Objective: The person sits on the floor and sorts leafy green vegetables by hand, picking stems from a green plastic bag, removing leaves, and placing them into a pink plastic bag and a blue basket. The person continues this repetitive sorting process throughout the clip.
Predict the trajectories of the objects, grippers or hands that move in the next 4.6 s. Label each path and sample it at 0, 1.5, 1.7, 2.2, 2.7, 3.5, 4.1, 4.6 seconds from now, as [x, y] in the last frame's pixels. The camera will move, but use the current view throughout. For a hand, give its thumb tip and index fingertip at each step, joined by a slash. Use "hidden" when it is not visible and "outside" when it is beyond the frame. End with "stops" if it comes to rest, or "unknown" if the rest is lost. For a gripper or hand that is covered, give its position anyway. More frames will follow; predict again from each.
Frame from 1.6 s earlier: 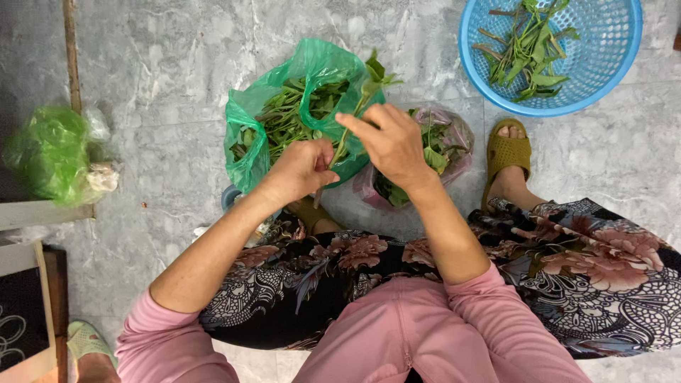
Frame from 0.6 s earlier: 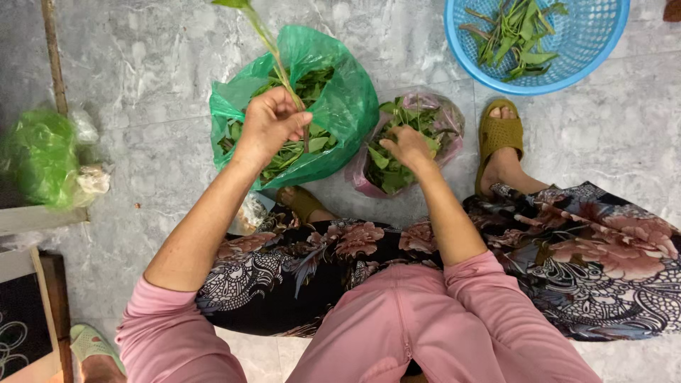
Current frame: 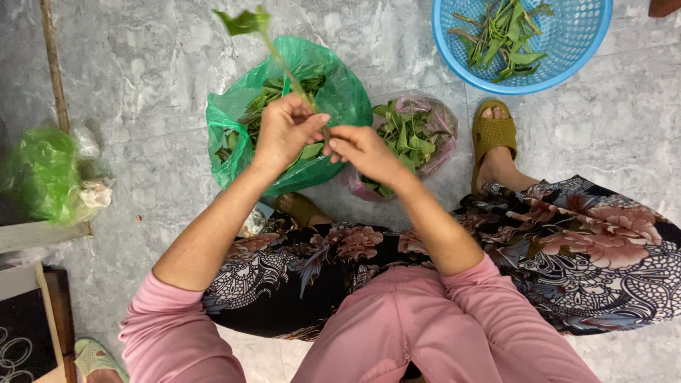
leafy stem with brownish base: [283, 68] [501, 50] hidden hidden hidden hidden hidden hidden
left hand: [324, 117]/[315, 119] [344, 190]/[377, 179] [334, 195]/[353, 184] [332, 182]/[332, 170] [349, 185]/[361, 173] [353, 187]/[365, 172] [348, 176]/[351, 153] [359, 178]/[361, 166]
right hand: [331, 143]/[323, 142] [441, 75]/[443, 77] [431, 134]/[441, 114] [470, 114]/[476, 111] [470, 121]/[476, 113] [468, 135]/[475, 124] [500, 117]/[498, 112] [477, 128]/[483, 117]

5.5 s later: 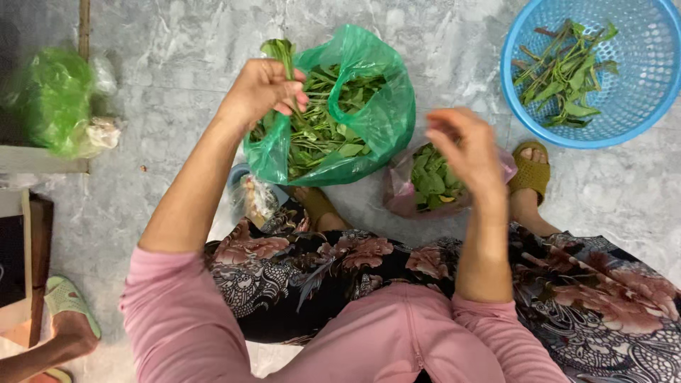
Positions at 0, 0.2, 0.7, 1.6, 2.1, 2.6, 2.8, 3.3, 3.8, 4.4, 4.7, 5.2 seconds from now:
leafy sprig with broad leaves: [286, 74] [308, 93] [335, 95] [335, 75] [339, 75] [356, 85] [375, 91] [418, 130] hidden hidden hidden hidden
long forked leafy stem: hidden hidden hidden hidden hidden hidden hidden hidden hidden [303, 95] [329, 105] [374, 118]
left hand: [296, 85]/[301, 82] [318, 100]/[325, 96] [351, 122]/[357, 121] [342, 99]/[331, 100] [353, 105]/[337, 106] [369, 113]/[354, 114] [377, 127]/[366, 124] [402, 166]/[394, 156] [283, 108]/[288, 92] [286, 107]/[284, 102] [320, 104]/[324, 111] [357, 126]/[370, 134]
right hand: [426, 133]/[426, 116] [365, 142]/[361, 132] [367, 139]/[365, 127] [368, 147]/[368, 145] [368, 140]/[359, 141] [418, 113]/[411, 117] [437, 155]/[435, 150] [401, 145]/[395, 145] [487, 103]/[474, 101] [403, 126]/[398, 115] [380, 132]/[375, 121] [398, 120]/[401, 117]

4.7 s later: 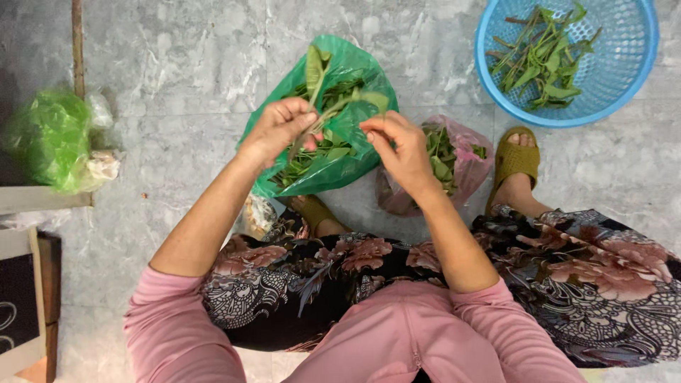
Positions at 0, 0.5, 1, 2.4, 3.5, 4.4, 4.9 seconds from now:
long forked leafy stem: [321, 115] [363, 122] [364, 106] [330, 83] hidden hidden hidden
left hand: [313, 115]/[317, 121] [348, 132]/[362, 138] [356, 120]/[363, 128] [367, 100]/[364, 98] [404, 182]/[421, 162] [318, 115]/[314, 113] [278, 164]/[272, 143]
right hand: [372, 135]/[365, 126] [386, 122]/[389, 119] [377, 136]/[377, 129] [403, 120]/[397, 130] [405, 133]/[400, 132] [419, 146]/[425, 138] [329, 162]/[327, 147]

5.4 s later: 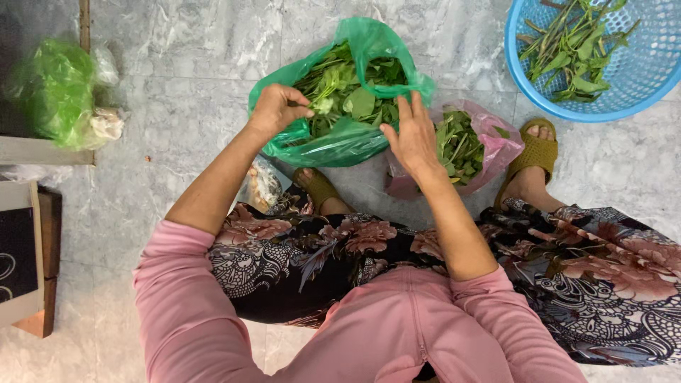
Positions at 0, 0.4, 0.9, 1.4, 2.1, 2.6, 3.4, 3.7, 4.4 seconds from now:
short leafy green shoot: [328, 94] [369, 77] [367, 78] [348, 62] [353, 68] [375, 91] [386, 108] [377, 106] [390, 105]
left hand: [311, 114]/[307, 105] [349, 106]/[355, 98] [366, 109]/[360, 108] [371, 98]/[358, 98] [380, 107]/[367, 106] [386, 125]/[366, 125] [386, 137]/[367, 135] [386, 140]/[383, 136] [384, 138]/[365, 133]
right hand: [382, 127]/[402, 97] [375, 123]/[377, 97] [371, 121]/[376, 113] [385, 109]/[379, 113] [399, 110]/[395, 105] [390, 115]/[385, 98] [388, 119]/[390, 113] [390, 121]/[392, 118] [394, 117]/[394, 105]

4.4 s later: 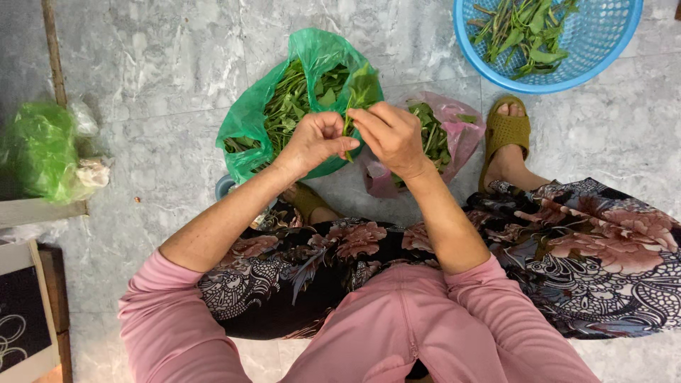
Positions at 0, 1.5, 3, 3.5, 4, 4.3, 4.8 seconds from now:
short leafy green shoot: [352, 111] [351, 137] hidden hidden hidden hidden hidden
long green stem with leafy tip: hidden hidden hidden hidden [322, 134] [324, 140] [297, 110]
left hand: [354, 143]/[335, 141] [332, 134]/[329, 125] [280, 107]/[285, 103] [297, 158]/[288, 130] [315, 167]/[323, 160] [318, 162]/[318, 162] [263, 128]/[266, 129]
right hand: [356, 122]/[353, 110] [353, 137]/[350, 139] [473, 73]/[463, 67] [359, 120]/[351, 113] [345, 133]/[341, 122] [347, 144]/[347, 137] [345, 139]/[343, 126]

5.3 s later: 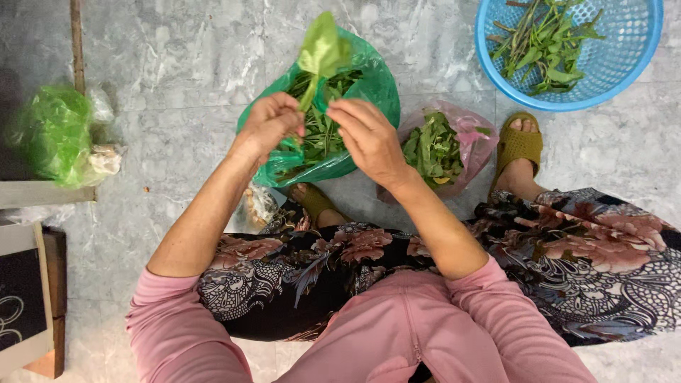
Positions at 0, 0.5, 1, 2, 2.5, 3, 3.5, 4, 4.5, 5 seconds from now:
long green stem with leafy tip: [313, 85] [348, 80] [360, 97] [361, 106] [304, 55] [338, 64] [316, 73] [387, 96] [380, 108] [506, 34]
left hand: [300, 115]/[301, 109] [340, 118]/[340, 118] [335, 130]/[330, 123] [332, 122]/[331, 115] [319, 94]/[316, 98] [350, 107]/[349, 108] [340, 100]/[338, 101] [371, 140]/[363, 135] [367, 149]/[361, 143] [301, 83]/[302, 81]
right hand: [340, 128]/[332, 113] [357, 121]/[356, 110] [366, 115]/[365, 101] [404, 96]/[404, 96] [392, 102]/[386, 96] [357, 126]/[355, 128] [414, 124]/[413, 123] [409, 153]/[421, 137] [381, 127]/[379, 125] [499, 48]/[495, 50]

